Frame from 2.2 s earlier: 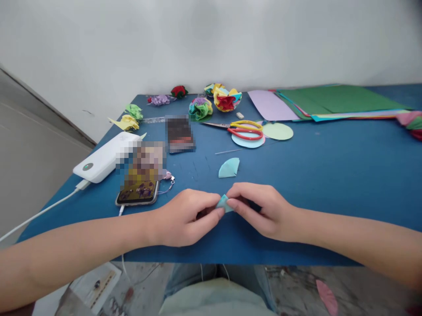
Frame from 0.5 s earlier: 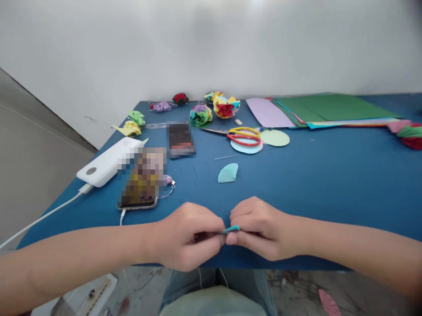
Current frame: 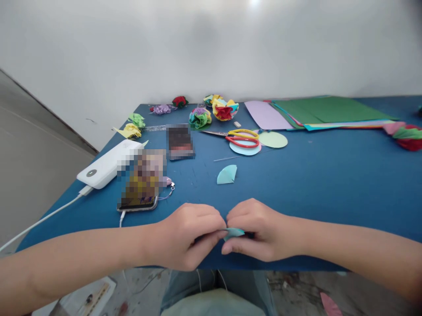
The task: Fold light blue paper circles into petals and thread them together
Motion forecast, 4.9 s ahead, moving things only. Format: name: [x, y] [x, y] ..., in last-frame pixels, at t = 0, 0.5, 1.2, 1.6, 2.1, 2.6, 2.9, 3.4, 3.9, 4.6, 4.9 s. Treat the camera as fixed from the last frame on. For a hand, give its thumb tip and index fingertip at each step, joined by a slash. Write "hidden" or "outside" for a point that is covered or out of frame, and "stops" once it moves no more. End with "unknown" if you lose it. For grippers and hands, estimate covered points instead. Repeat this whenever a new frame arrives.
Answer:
light blue folded paper petal: [233, 233] [231, 213] [228, 222] [226, 213] [211, 182] stops
light blue paper circle: [245, 147] [245, 147] [245, 147] [245, 147] [245, 147] [245, 147] [245, 147] [241, 145] [240, 146] [216, 215] [214, 203]
left hand: [222, 236]/[218, 247] [220, 229]/[217, 235] [221, 229]/[203, 237] [220, 223]/[212, 233] [210, 190]/[209, 181] [207, 194]/[210, 192] [208, 199]/[212, 198] [215, 233]/[217, 234] [215, 236]/[220, 234] [215, 270]/[216, 273] [218, 275]/[224, 260]
right hand: [225, 254]/[241, 247] [229, 223]/[242, 231] [226, 242]/[253, 239] [227, 223]/[243, 233] [244, 160]/[237, 156] [244, 158]/[238, 154] [245, 155]/[241, 153] [241, 154]/[246, 148] [248, 149]/[245, 149] [250, 265]/[233, 248] [231, 215]/[237, 221]

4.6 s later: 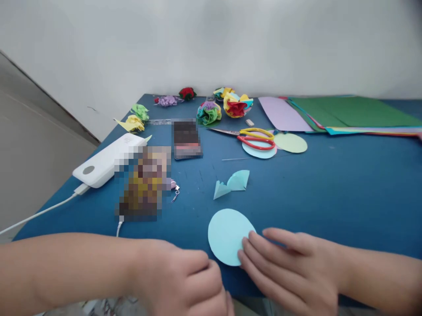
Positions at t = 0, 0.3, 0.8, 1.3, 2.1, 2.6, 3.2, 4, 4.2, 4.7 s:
light blue paper circle: [231, 237] [228, 222] [230, 218] [229, 217] [230, 216] [231, 219] [235, 223] [234, 222] [234, 219] [234, 218]
left hand: [224, 295]/[225, 297] [229, 307]/[234, 283] [221, 271]/[228, 245] [219, 264]/[226, 239] [211, 256]/[225, 238] [210, 251]/[216, 240] [227, 234]/[221, 216] [228, 248]/[229, 232] [222, 237]/[227, 231] [223, 228]/[229, 220]
right hand: [269, 300]/[245, 269] [244, 230]/[250, 236] [243, 234]/[233, 221] [242, 228]/[236, 217] [241, 259]/[231, 231] [270, 315]/[276, 262] [244, 233]/[248, 217] [253, 246]/[251, 247] [254, 239]/[238, 230] [250, 246]/[245, 241]

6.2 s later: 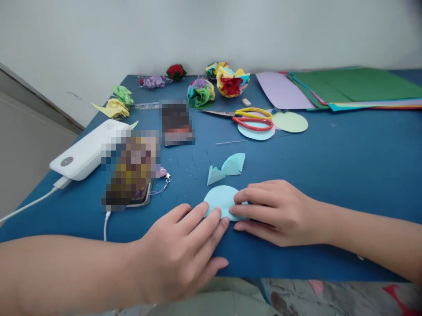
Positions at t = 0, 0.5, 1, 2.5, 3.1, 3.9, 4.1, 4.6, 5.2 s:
light blue paper circle: [223, 204] [223, 204] [223, 204] [223, 207] [210, 217] [224, 200] [219, 199] [222, 202] [227, 211]
left hand: [224, 257]/[230, 224] [224, 256]/[230, 226] [224, 256]/[230, 226] [213, 230]/[209, 237] [222, 205]/[215, 213] [221, 202]/[237, 207] [225, 206]/[233, 202] [227, 206]/[235, 213] [221, 217]/[212, 228]
right hand: [242, 224]/[233, 214] [243, 224]/[240, 219] [243, 224]/[244, 220] [234, 228]/[225, 211] [247, 231]/[234, 226] [239, 202]/[239, 201] [238, 202]/[239, 201] [237, 200]/[240, 204] [232, 220]/[229, 218]

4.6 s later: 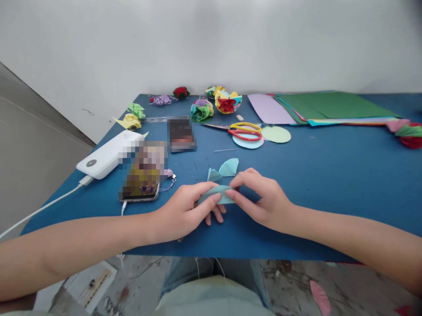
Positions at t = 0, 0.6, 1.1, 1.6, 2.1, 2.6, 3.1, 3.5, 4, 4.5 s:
light blue paper circle: [219, 195] [223, 202] [225, 197] [222, 189] [231, 171] [223, 184] [225, 185] [224, 200] [225, 190] [223, 192]
left hand: [223, 196]/[229, 204] [218, 206]/[211, 217] [214, 201]/[211, 210] [213, 194]/[210, 203] [212, 188]/[207, 196] [218, 192]/[210, 204] [213, 192]/[215, 197] [220, 194]/[220, 184] [219, 188]/[221, 203] [205, 189]/[224, 187]
right hand: [231, 193]/[233, 196] [227, 208]/[225, 208] [230, 204]/[228, 205] [232, 190]/[232, 190] [239, 175]/[242, 182] [237, 182]/[238, 190] [237, 184]/[231, 183] [231, 202]/[231, 198] [232, 194]/[226, 188] [243, 189]/[228, 192]

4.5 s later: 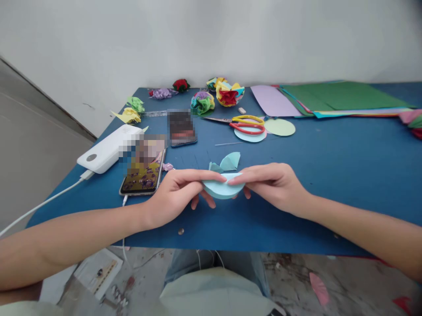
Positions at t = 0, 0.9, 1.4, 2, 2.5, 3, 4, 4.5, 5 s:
light blue paper circle: [224, 185] [226, 193] [223, 197] [228, 188] [223, 174] [224, 180] [222, 186] [227, 191] [225, 192]
left hand: [205, 183]/[225, 181] [219, 194]/[227, 192] [222, 194]/[227, 196] [225, 211]/[229, 178] [221, 192]/[215, 192] [217, 179]/[216, 195] [205, 167]/[222, 180] [221, 184]/[225, 184] [220, 188]/[226, 191]
right hand: [244, 182]/[229, 186] [233, 191]/[231, 191] [231, 193]/[230, 195] [233, 178]/[234, 185] [232, 203]/[231, 190] [237, 180]/[238, 191] [245, 188]/[222, 180] [247, 192]/[225, 174] [233, 190]/[229, 191]

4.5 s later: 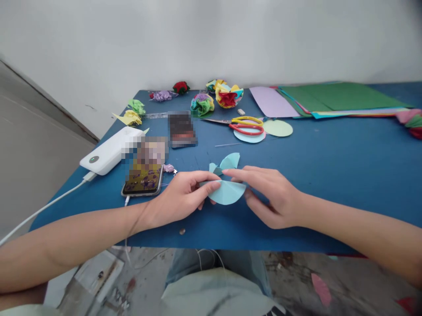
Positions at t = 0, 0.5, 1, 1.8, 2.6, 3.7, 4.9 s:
light blue paper circle: [227, 191] [225, 193] [224, 197] [225, 191] [221, 184] [226, 193] [225, 207]
left hand: [221, 185]/[225, 185] [220, 189]/[226, 191] [222, 189]/[224, 202] [214, 190]/[216, 196] [214, 181]/[209, 195] [228, 193]/[223, 207] [225, 197]/[215, 214]
right hand: [247, 192]/[225, 174] [233, 190]/[229, 191] [231, 190]/[229, 198] [232, 195]/[231, 192] [237, 184]/[222, 177] [245, 192]/[225, 182] [240, 211]/[226, 198]

